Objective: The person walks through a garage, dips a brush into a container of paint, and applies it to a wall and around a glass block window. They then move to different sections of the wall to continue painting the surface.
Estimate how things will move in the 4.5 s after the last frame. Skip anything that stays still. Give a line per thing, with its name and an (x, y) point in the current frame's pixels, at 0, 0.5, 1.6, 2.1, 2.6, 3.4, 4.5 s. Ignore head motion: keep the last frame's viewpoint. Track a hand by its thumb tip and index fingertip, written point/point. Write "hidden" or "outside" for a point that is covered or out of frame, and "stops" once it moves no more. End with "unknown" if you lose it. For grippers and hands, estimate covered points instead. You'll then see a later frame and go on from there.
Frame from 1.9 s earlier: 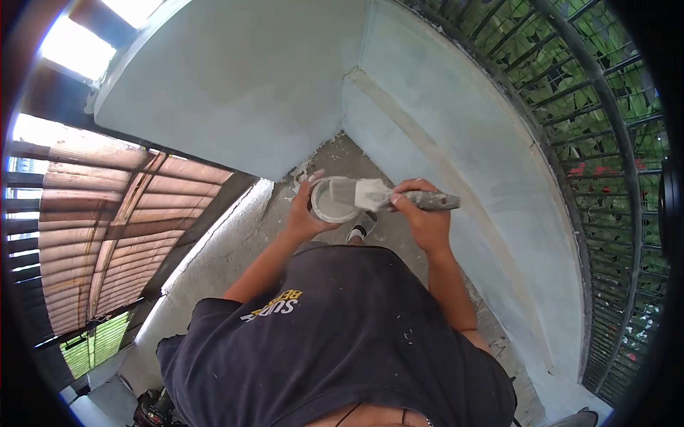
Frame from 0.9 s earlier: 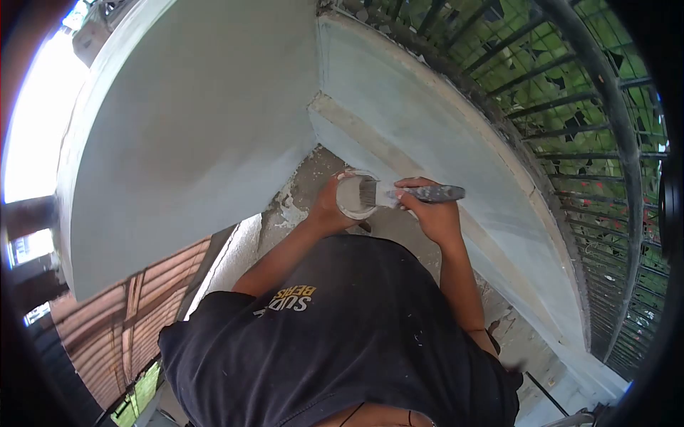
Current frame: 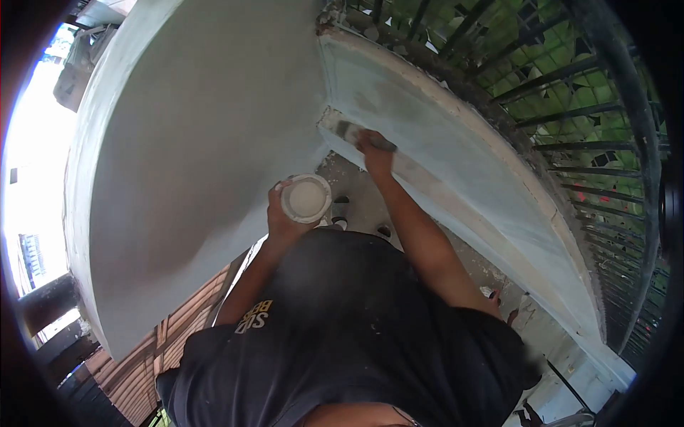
small round paint container: (306, 199) (309, 202) (370, 210) (470, 254) (500, 276) (455, 346) outside
paintbrush with dark gray handle: (366, 138) (440, 192) (503, 253) (495, 249) (491, 260) (339, 377) (284, 389)
left hand: (323, 215)/(288, 182) (326, 218)/(294, 185) (374, 231)/(364, 188) (462, 272)/(477, 233) (491, 291)/(510, 259) (438, 352)/(471, 340) outside
right hand: (360, 137)/(360, 133) (438, 194)/(441, 190) (496, 249)/(499, 246) (497, 251)/(495, 246) (486, 266)/(489, 259) (341, 377)/(341, 375) (291, 387)/(290, 384)

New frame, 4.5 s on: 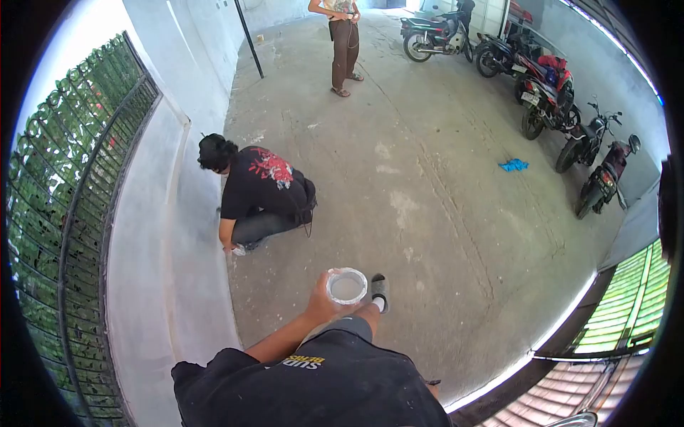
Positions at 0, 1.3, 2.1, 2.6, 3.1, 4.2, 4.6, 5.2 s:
small round paint container: (346, 286) (444, 96) (435, 62) (435, 41) (418, 26) (348, 20) (326, 15) (296, 20)
paintbrush with dark gray handle: (433, 383) (495, 175) (499, 134) (503, 128) (480, 84) (398, 50) (383, 41) (337, 38)
left hand: (358, 303)/(339, 273) (453, 103)/(437, 89) (442, 67)/(430, 57) (441, 45)/(432, 39) (423, 29)/(414, 23) (353, 21)/(344, 20) (331, 16)/(322, 15) (301, 19)/(292, 20)
right hand: (422, 383)/(422, 382) (493, 177)/(492, 176) (496, 132)/(496, 133) (497, 128)/(498, 129) (477, 83)/(481, 85) (396, 52)/(398, 52) (377, 40)/(381, 43) (334, 39)/(337, 40)

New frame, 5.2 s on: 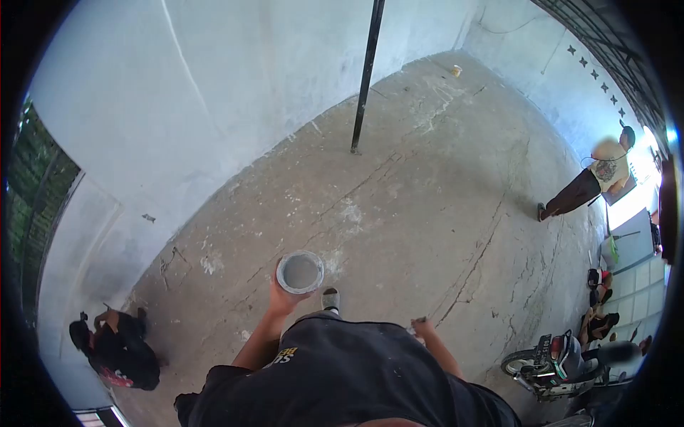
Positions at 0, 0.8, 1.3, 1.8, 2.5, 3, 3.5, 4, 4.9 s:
small round paint container: (300, 272) (375, 105) (410, 71) (426, 56) (453, 45) (448, 40) (452, 35) (459, 28) (454, 20)
paintbrush with dark gray handle: (418, 323) (453, 175) (458, 102) (443, 54) (469, 50) (463, 40) (466, 37) (471, 29) (466, 20)
left hand: (317, 291)/(295, 259) (384, 116)/(374, 100) (416, 79)/(408, 66) (428, 61)/(426, 51) (457, 49)/(452, 43) (452, 43)/(447, 37) (456, 38)/(452, 33) (462, 31)/(458, 27) (457, 22)/(453, 19)
right hand: (410, 320)/(412, 326) (438, 274)/(437, 276) (461, 102)/(460, 104) (443, 53)/(443, 54) (471, 49)/(471, 50) (465, 40)/(465, 40) (468, 36)/(467, 37) (470, 28)/(470, 29) (465, 19)/(465, 20)

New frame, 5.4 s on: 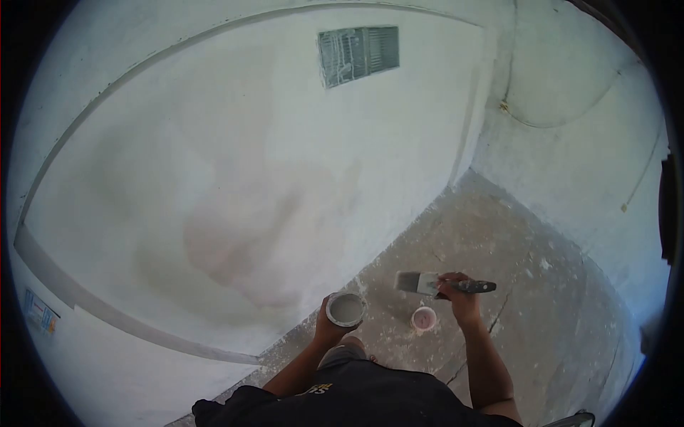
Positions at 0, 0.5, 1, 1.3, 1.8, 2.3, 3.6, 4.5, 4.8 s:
small round paint container: (345, 310) (335, 232) (339, 198) (356, 183) (357, 176) (328, 202) (356, 186) stops
paintbrush with dark gray handle: (444, 284) (393, 92) (371, 27) (422, 26) (416, 25) (322, 55) (424, 99) (429, 37) (425, 58)
left hand: (363, 322)/(343, 297) (350, 240)/(330, 223) (354, 203)/(332, 192) (372, 185)/(350, 180) (373, 178)/(351, 173) (344, 204)/(321, 199) (369, 189)/(351, 182) stops
right hand: (440, 284)/(441, 279) (388, 93)/(387, 90) (363, 27)/(361, 24) (421, 25)/(419, 22) (413, 24)/(412, 20) (323, 56)/(322, 50) (424, 95)/(423, 96) (431, 38)/(429, 36) (427, 56)/(425, 54)

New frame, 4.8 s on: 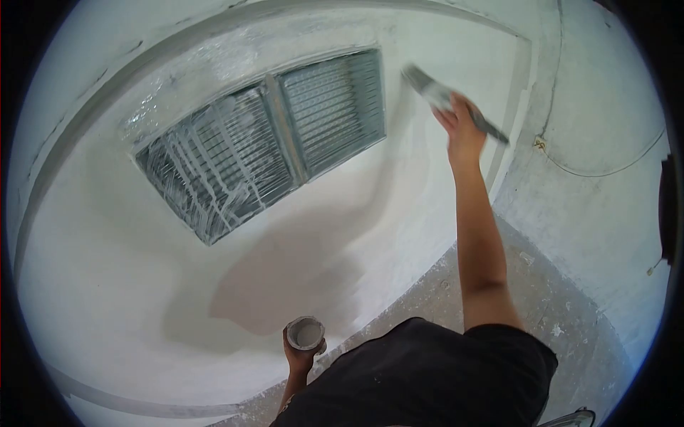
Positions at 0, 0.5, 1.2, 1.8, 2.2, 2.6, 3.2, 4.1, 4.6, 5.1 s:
small round paint container: (305, 333) (302, 341) (273, 358) (266, 354) (267, 355) (271, 357) (269, 360) (272, 360) (289, 356) (278, 365)
paintbrush with dark gray handle: (452, 104) (296, 294) (298, 296) (296, 345) (320, 336) (299, 356) (315, 241) (413, 174) (271, 298) (280, 289)
left hand: (324, 341)/(299, 325) (321, 351)/(297, 333) (291, 368)/(268, 347) (287, 364)/(259, 342) (287, 363)/(259, 344) (291, 364)/(263, 346) (287, 368)/(261, 351) (291, 367)/(266, 351) (306, 363)/(279, 347) (297, 370)/(269, 357)
right hand: (457, 100)/(453, 93) (305, 296)/(293, 284) (300, 298)/(290, 296) (289, 345)/(287, 342) (316, 334)/(315, 331) (298, 362)/(296, 360) (309, 247)/(306, 243) (407, 175)/(408, 169) (274, 307)/(265, 298) (273, 299)/(269, 283)

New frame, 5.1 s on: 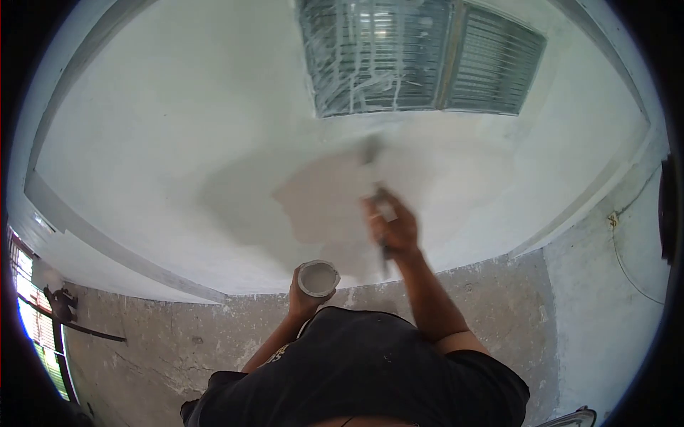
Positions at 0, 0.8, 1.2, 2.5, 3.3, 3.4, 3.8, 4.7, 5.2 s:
small round paint container: (318, 279) (281, 268) (307, 259) (286, 285) (291, 292) stops
paintbrush with dark gray handle: (381, 203) (442, 185) (359, 194) (353, 76) (319, 127) (310, 126) (338, 237) (344, 227) (328, 198)
left hand: (335, 292)/(314, 266) (297, 282)/(276, 255) (325, 273)/(302, 246) (301, 289)/(273, 281) (307, 306)/(286, 281) (308, 306)/(286, 282) (308, 304)/(287, 281) (308, 305)/(290, 281) (309, 308)/(293, 283)
right hand: (369, 209)/(372, 192) (428, 187)/(430, 178) (355, 202)/(348, 195) (349, 78)/(335, 78) (322, 130)/(283, 136) (325, 134)/(273, 130) (344, 244)/(335, 237) (336, 230)/(327, 223) (325, 203)/(295, 186)

